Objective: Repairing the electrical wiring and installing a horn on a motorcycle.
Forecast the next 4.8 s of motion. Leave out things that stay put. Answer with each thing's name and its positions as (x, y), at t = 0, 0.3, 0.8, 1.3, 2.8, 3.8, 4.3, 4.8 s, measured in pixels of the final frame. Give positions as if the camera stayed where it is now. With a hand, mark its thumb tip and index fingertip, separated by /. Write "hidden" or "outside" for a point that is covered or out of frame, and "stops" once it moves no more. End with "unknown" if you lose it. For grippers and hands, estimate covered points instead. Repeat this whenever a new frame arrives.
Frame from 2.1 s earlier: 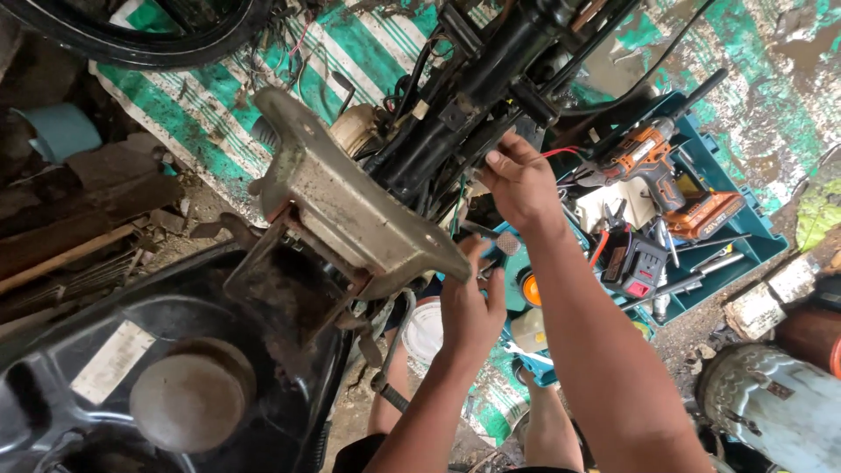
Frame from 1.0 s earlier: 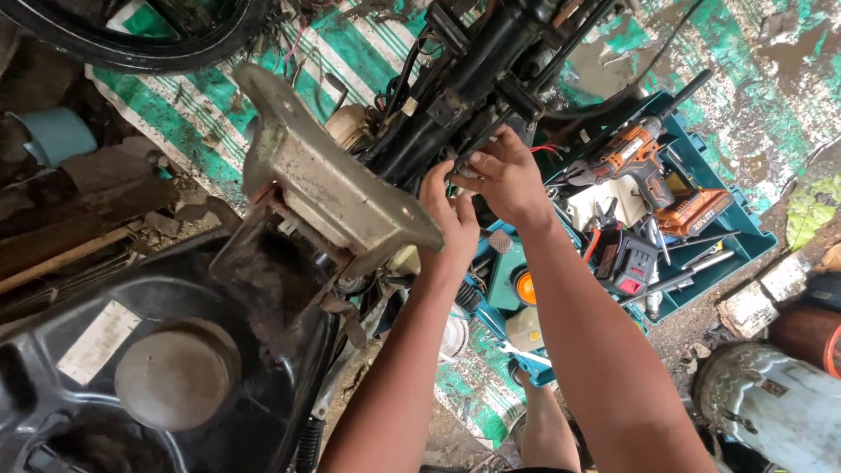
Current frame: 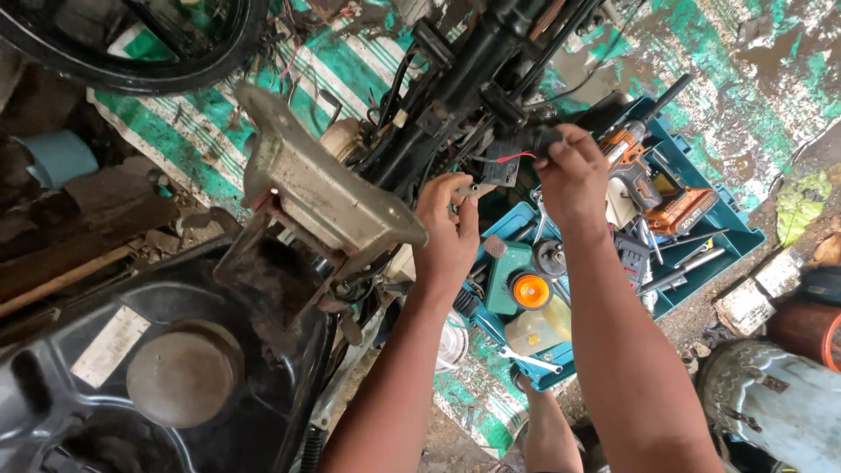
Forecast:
small black relay module: (544, 139) (532, 154) (544, 138) (503, 168) (489, 142) (491, 146) (490, 148) (497, 142)
left hand: (470, 195)/(470, 178) (466, 197)/(467, 181) (478, 184)/(479, 165) (444, 355)/(428, 329) (411, 449)/(417, 397) (409, 448)/(417, 408) (424, 451)/(426, 407) (419, 443)/(422, 398)
right hand: (557, 140)/(561, 129) (534, 169)/(541, 139) (542, 152)/(565, 120) (527, 183)/(530, 162) (492, 153)/(478, 132) (490, 148)/(491, 133) (491, 152)/(500, 139) (489, 150)/(503, 144)

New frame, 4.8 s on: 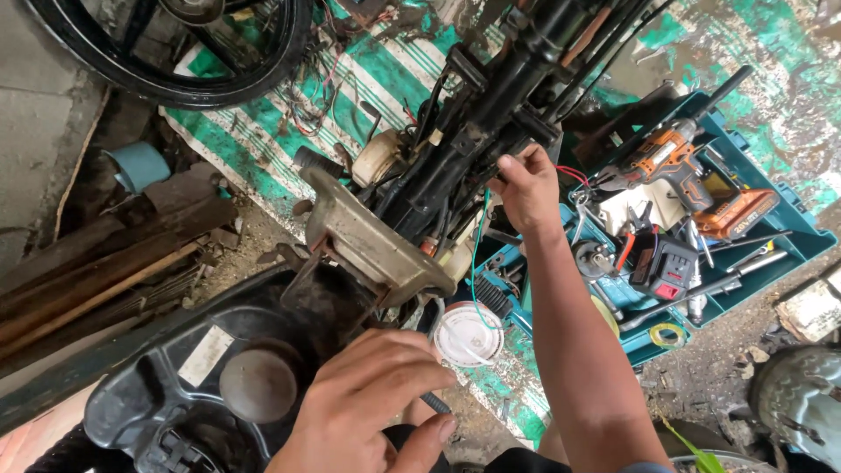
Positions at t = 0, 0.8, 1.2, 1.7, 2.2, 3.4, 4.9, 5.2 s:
small black relay module: (516, 151) (500, 151) (504, 146) (505, 144) (495, 158) (495, 158) (551, 119) (547, 121)
left hand: (450, 424)/(451, 387) (445, 423)/(446, 382) (442, 419)/(447, 380) (437, 422)/(446, 384) (459, 410)/(453, 371) (696, 381)/(697, 344) (525, 372)/(523, 373) (531, 368)/(531, 364)
right hand: (508, 161)/(522, 155) (486, 179)/(497, 152) (488, 159)/(494, 152) (493, 153)/(501, 161) (518, 298)/(513, 301) (667, 355)/(638, 319) (564, 107)/(556, 105) (567, 132)/(558, 128)

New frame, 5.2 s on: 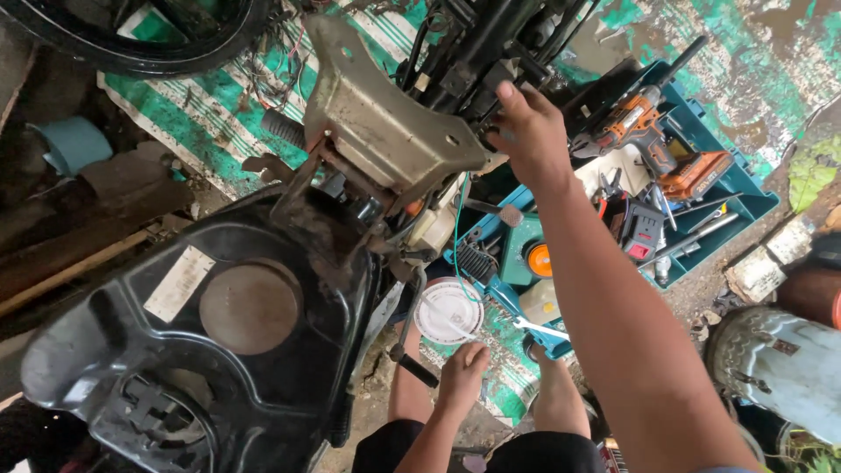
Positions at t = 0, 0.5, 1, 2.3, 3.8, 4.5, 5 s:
small black relay module: (494, 84) (349, 24) stops
left hand: (488, 352)/(489, 347) (626, 376)/(587, 329) (590, 359)/(569, 340) (510, 443)/(499, 428) unknown
right hand: (511, 92)/(506, 92) (591, 318)/(559, 323) (630, 451)/(586, 416) (610, 452)/(594, 457) (446, 123)/(441, 109) (444, 131)/(455, 108) (452, 181)/(448, 162)

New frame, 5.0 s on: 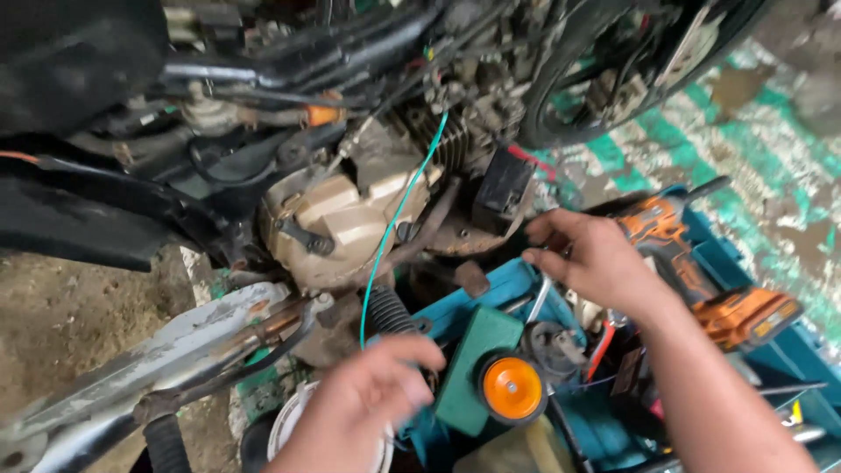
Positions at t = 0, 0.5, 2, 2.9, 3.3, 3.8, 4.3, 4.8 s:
round black horn with orange face: (511, 388) (511, 388) (511, 388) (511, 388) (511, 388) (511, 388) (511, 388) (528, 392)
left hand: (416, 400)/(432, 365) (437, 110)/(413, 105) (447, 131)/(429, 89) (452, 140)/(441, 111) (449, 139)/(438, 113) (519, 351)/(524, 313) (481, 416)/(517, 359) (507, 423)/(543, 356)
right hand: (534, 260)/(533, 236) (532, 255)/(521, 237) (463, 116)/(431, 79) (469, 96)/(455, 90) (469, 100)/(466, 94) (549, 238)/(539, 225) (594, 362)/(571, 341) (621, 334)/(604, 316)

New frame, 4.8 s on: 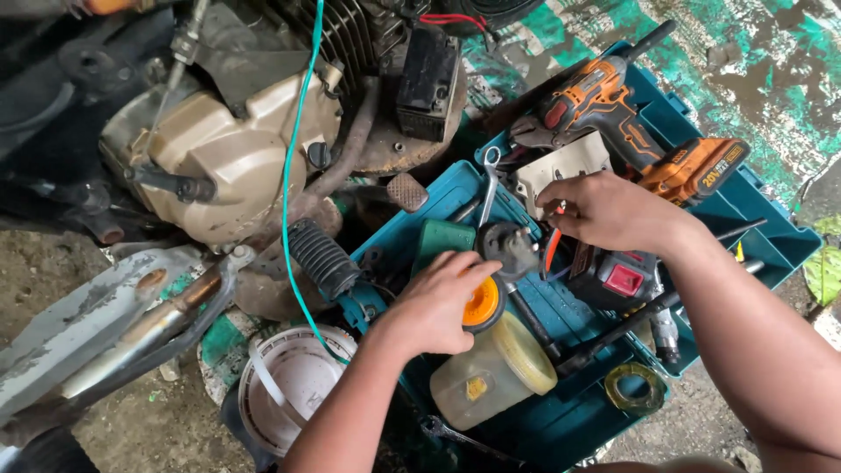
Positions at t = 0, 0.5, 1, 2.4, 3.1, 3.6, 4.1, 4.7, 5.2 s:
round black horn with orange face: (478, 301) (449, 255) (449, 242) (454, 230) (467, 330) outside hidden hidden hidden
left hand: (464, 335)/(491, 264) (403, 237)/(472, 200) (406, 236)/(450, 184) (436, 220)/(443, 182) (419, 308)/(438, 276) unknown
right hand: (561, 224)/(543, 211) (538, 234)/(514, 214) (498, 304)/(492, 179) (464, 298)/(447, 221) (559, 267)/(535, 181) unknown

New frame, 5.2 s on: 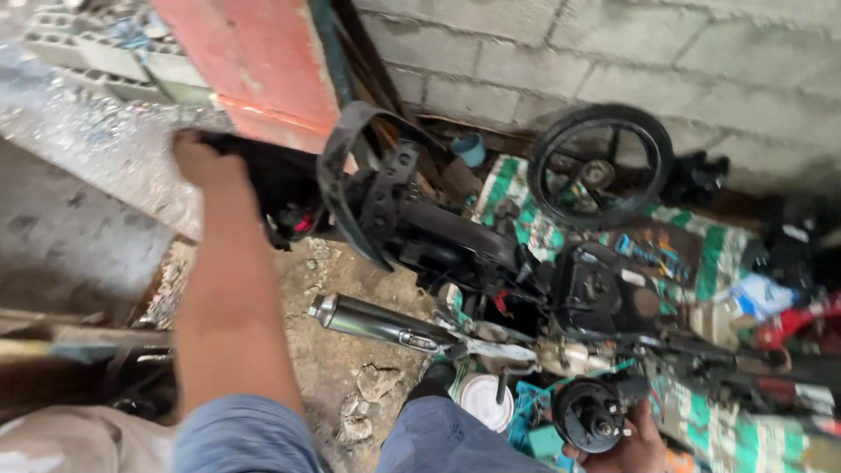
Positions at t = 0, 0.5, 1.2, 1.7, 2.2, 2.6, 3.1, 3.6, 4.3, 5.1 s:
round black horn with orange face: (590, 414) (615, 469) outside outside outside outside outside outside (774, 464) outside
dark cloth rag: (269, 181) (253, 209) hidden hidden outside outside hidden outside hidden hidden
left hand: (193, 133)/(185, 120) (151, 174)/(162, 169) unknown
right hand: (647, 401)/(582, 380) (677, 457)/(628, 414) outside/(608, 443) outside/(613, 466) outside outside outside outside outside outside

